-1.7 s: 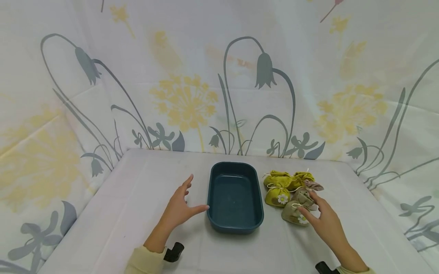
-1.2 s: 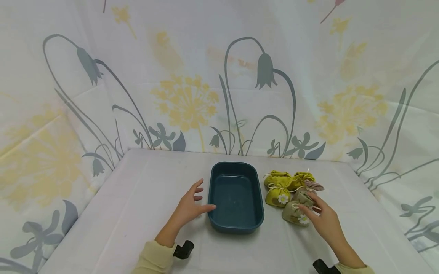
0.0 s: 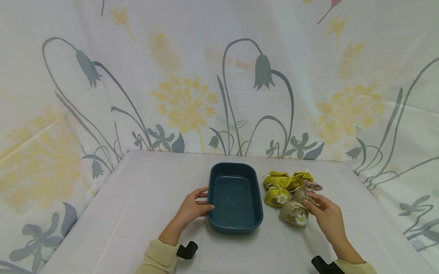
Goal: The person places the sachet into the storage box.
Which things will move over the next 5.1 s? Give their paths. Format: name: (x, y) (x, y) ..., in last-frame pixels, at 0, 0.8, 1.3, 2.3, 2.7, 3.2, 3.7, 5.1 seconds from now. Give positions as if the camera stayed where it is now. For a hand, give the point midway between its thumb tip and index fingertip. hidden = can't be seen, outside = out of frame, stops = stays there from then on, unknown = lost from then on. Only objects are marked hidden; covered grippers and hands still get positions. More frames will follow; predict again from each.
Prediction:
gray-green sachet with white flower: (294, 214) (287, 202) (278, 195) (261, 184) (254, 179) (242, 174) (233, 173) (224, 175)
right hand: (306, 195) (298, 184) (289, 176) (270, 166) (262, 161) (249, 156) (239, 155) (229, 159)

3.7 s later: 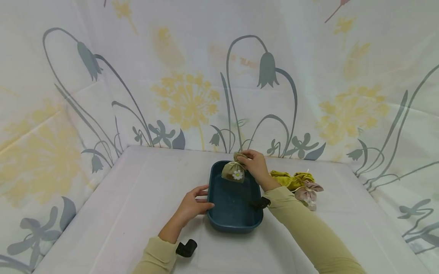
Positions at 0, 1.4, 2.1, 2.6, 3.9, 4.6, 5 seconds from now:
gray-green sachet with white flower: (234, 171) (225, 173) stops
right hand: (240, 154) (230, 158) (234, 160) (236, 168) (266, 197) (289, 203) (302, 200)

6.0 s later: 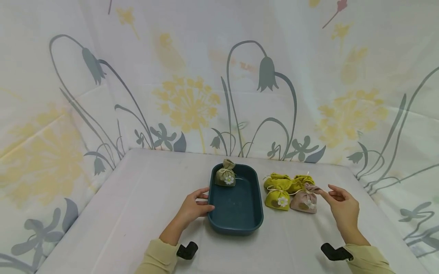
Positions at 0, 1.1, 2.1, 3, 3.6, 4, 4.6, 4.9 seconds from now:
pink sachet with white flower: (304, 200) (303, 201) (306, 213) (285, 205) (265, 195) (251, 189) (233, 184) (228, 185)
right hand: (324, 187) (312, 188) (318, 201) (298, 190) (276, 179) (258, 172) (238, 169) (232, 171)

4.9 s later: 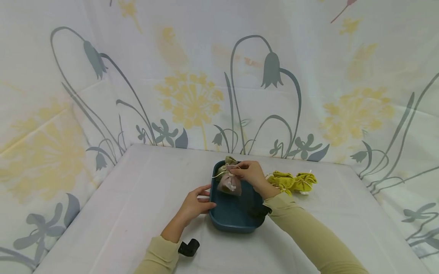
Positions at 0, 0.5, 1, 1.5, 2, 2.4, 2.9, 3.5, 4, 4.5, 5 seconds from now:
right hand: (234, 169) (230, 170) (234, 171) (242, 173) (247, 179) (252, 185) (260, 192) (274, 195) (292, 193) (308, 189) (316, 186)

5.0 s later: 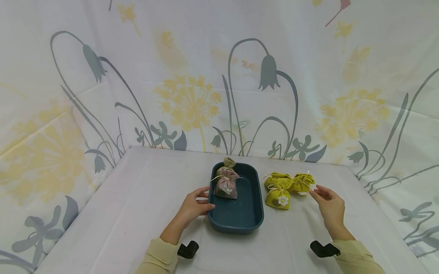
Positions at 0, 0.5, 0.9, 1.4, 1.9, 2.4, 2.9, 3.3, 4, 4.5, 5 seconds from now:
yellow sachet with white flower: (302, 183) (302, 183) (300, 184) (301, 186) (303, 194) (307, 202) (305, 209) (296, 211) (275, 205) (256, 197) (240, 194)
right hand: (314, 187) (311, 180) (304, 176) (305, 177) (310, 181) (317, 190) (317, 198) (307, 199) (287, 192) (266, 183) (246, 180)

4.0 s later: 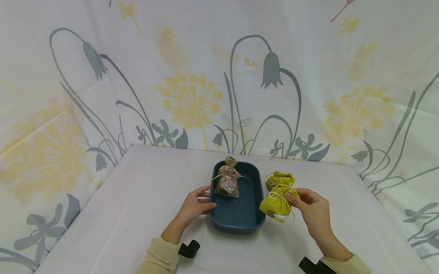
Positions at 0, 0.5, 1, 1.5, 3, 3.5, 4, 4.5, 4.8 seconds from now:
yellow sachet with white flower: (276, 205) (258, 197) (242, 193) (230, 195) (226, 197) stops
right hand: (290, 192) (268, 183) (248, 180) (234, 183) (242, 187) (257, 188) (274, 192) (289, 192) (292, 187)

